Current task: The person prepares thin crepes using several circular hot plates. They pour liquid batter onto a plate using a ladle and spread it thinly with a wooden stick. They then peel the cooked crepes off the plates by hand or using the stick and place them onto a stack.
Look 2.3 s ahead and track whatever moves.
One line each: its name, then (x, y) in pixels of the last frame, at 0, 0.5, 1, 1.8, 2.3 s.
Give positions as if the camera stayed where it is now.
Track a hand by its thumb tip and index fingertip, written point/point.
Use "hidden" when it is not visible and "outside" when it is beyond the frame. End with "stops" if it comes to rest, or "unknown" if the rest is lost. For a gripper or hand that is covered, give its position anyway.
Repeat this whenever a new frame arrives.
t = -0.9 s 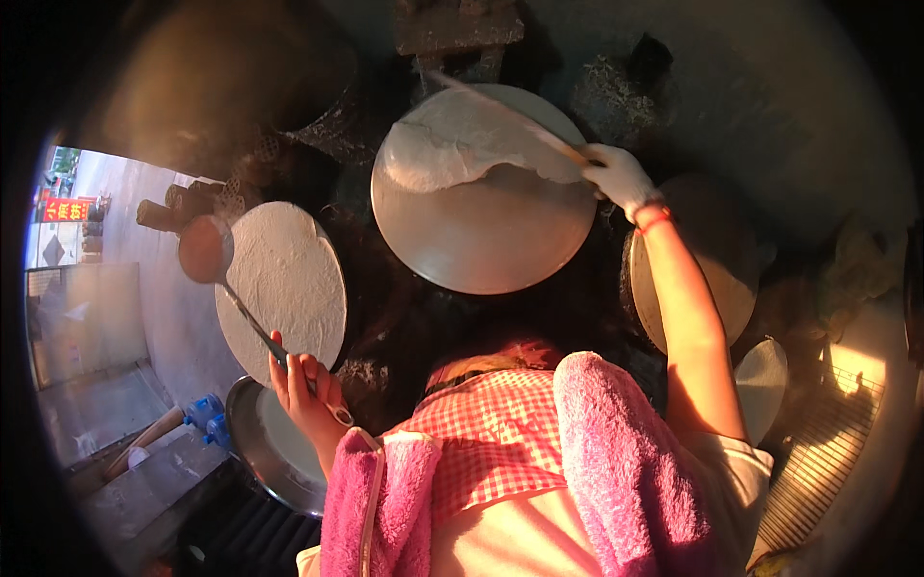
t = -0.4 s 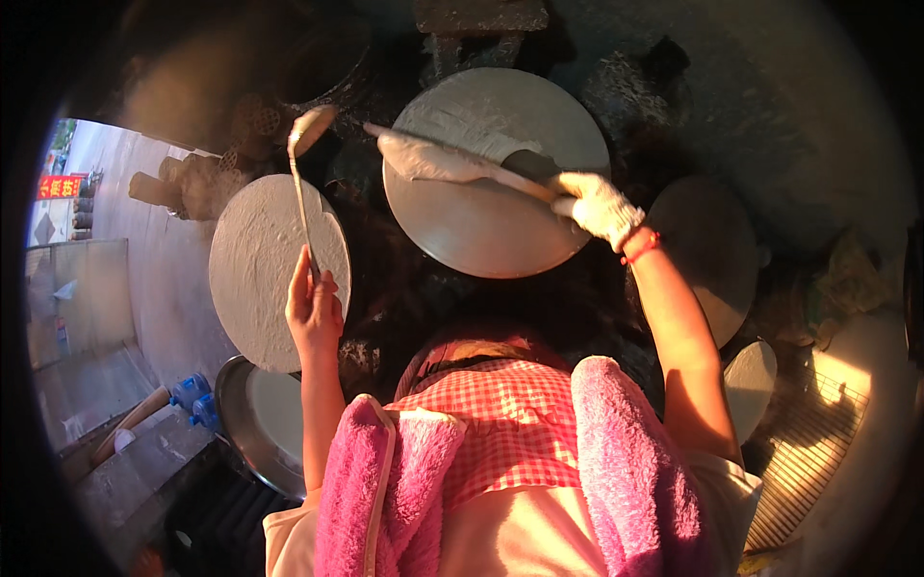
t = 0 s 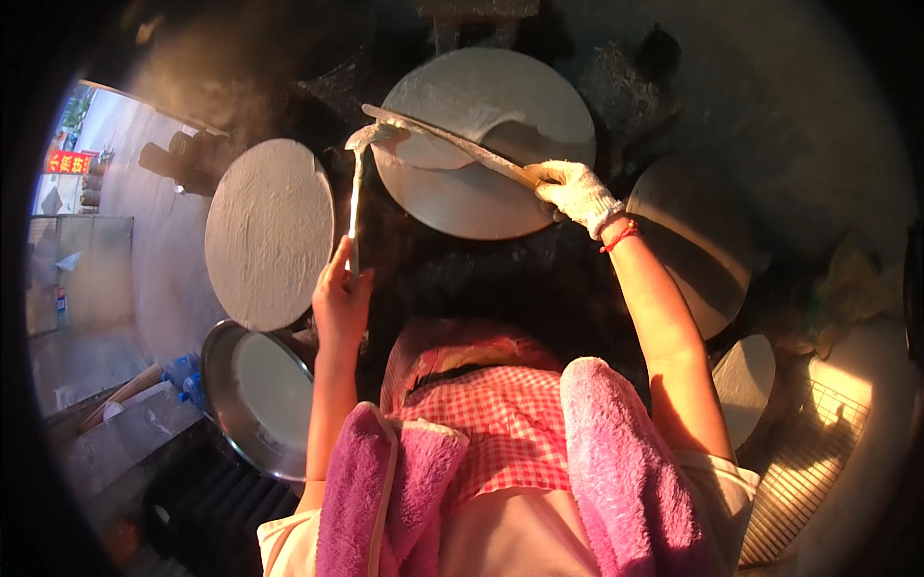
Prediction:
long-handled metal ladle: (355, 205) (428, 241) (242, 303) (308, 274) (406, 205)
flat wooden spreading stick: (469, 149) (576, 263) (461, 252) (558, 185) (568, 198)
left hand: (367, 276)/(347, 240) (402, 317)/(399, 279) (267, 346)/(271, 324) (326, 339)/(333, 313) (416, 265)/(419, 236)
right hand: (550, 195)/(538, 180) (521, 303)/(528, 294) (466, 305)/(464, 309) (563, 239)/(556, 250) (578, 236)/(574, 223)

